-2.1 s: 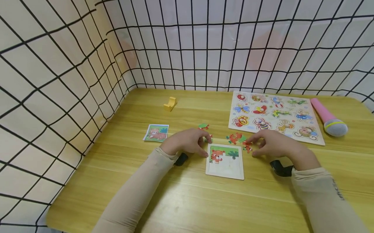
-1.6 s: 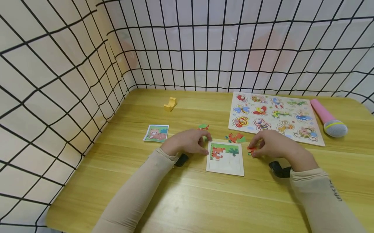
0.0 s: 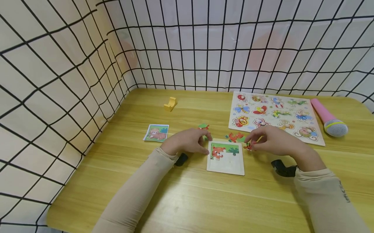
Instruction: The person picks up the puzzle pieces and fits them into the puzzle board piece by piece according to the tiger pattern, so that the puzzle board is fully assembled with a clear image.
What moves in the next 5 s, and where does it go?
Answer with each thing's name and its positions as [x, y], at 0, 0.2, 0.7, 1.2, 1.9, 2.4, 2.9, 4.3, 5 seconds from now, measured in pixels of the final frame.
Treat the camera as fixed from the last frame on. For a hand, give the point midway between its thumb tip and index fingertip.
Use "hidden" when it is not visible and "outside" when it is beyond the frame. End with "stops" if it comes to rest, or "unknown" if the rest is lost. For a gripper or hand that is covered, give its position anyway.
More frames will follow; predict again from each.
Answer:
orange tiger cheek puzzle piece: [248, 146] [245, 147] [236, 153] [230, 152] [225, 157] stops
left hand: [212, 147] [212, 147] [212, 147] [212, 147] [212, 147] [212, 147] [212, 147] [211, 146] [211, 138]
right hand: [250, 146] [248, 147] [237, 150] [229, 151] [227, 154] [226, 155] [226, 155] [236, 155] [237, 156]

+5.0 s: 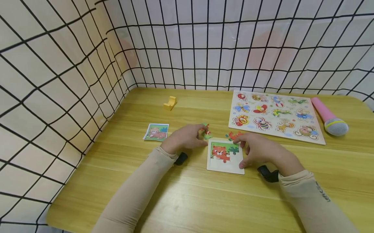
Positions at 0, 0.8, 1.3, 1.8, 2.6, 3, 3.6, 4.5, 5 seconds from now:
light green corner puzzle piece with tiger paw: [207, 135] [205, 135] [204, 134] [204, 134] [204, 135] [212, 157] [215, 163] stops
left hand: [211, 138] [208, 137] [207, 137] [206, 137] [204, 139] [210, 156] [215, 162] stops

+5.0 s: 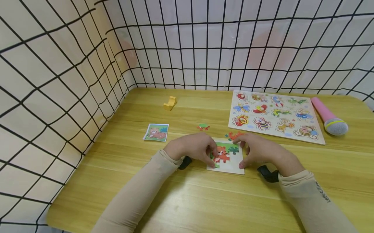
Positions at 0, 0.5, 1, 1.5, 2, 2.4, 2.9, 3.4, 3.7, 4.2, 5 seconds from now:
green and orange tiger belly puzzle piece: [203, 127] [203, 127] [203, 127] [204, 127] [203, 130] [201, 132] [199, 134] [198, 132] [200, 132] [202, 135] [225, 163]
left hand: [217, 163] [218, 162] [209, 130] [208, 130] [207, 131] [207, 132] [207, 135] [207, 137] [207, 135] [208, 137] [228, 165]

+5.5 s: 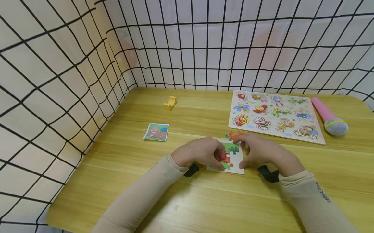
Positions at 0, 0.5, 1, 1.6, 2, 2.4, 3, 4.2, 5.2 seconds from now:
square wooden tiger puzzle board: [228, 157] [228, 157] [228, 157] [228, 157] [225, 157] [224, 159] [220, 160] [220, 155] [221, 153]
orange striped tiger back puzzle piece: [231, 137] [231, 137] [231, 137] [231, 137] [231, 137] [231, 138] [236, 140] [231, 149] [229, 153]
left hand: [225, 165] [225, 166] [227, 166] [223, 159] [216, 152] [215, 153] [212, 153] [211, 149] [212, 148]
right hand: [237, 155] [237, 154] [237, 154] [236, 154] [236, 142] [235, 138] [237, 139] [233, 145] [231, 151]

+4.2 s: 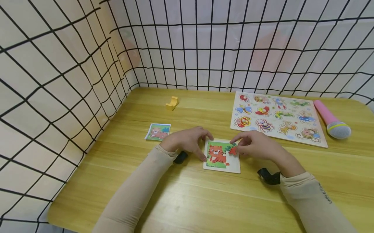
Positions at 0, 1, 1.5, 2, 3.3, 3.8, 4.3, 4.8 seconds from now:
green and orange tiger hind leg puzzle piece: hidden hidden hidden hidden hidden [246, 138] [248, 142] [245, 148]
right hand: [235, 146] [232, 152] [231, 154] [231, 153] [238, 148] [247, 140] [248, 142] [244, 145]

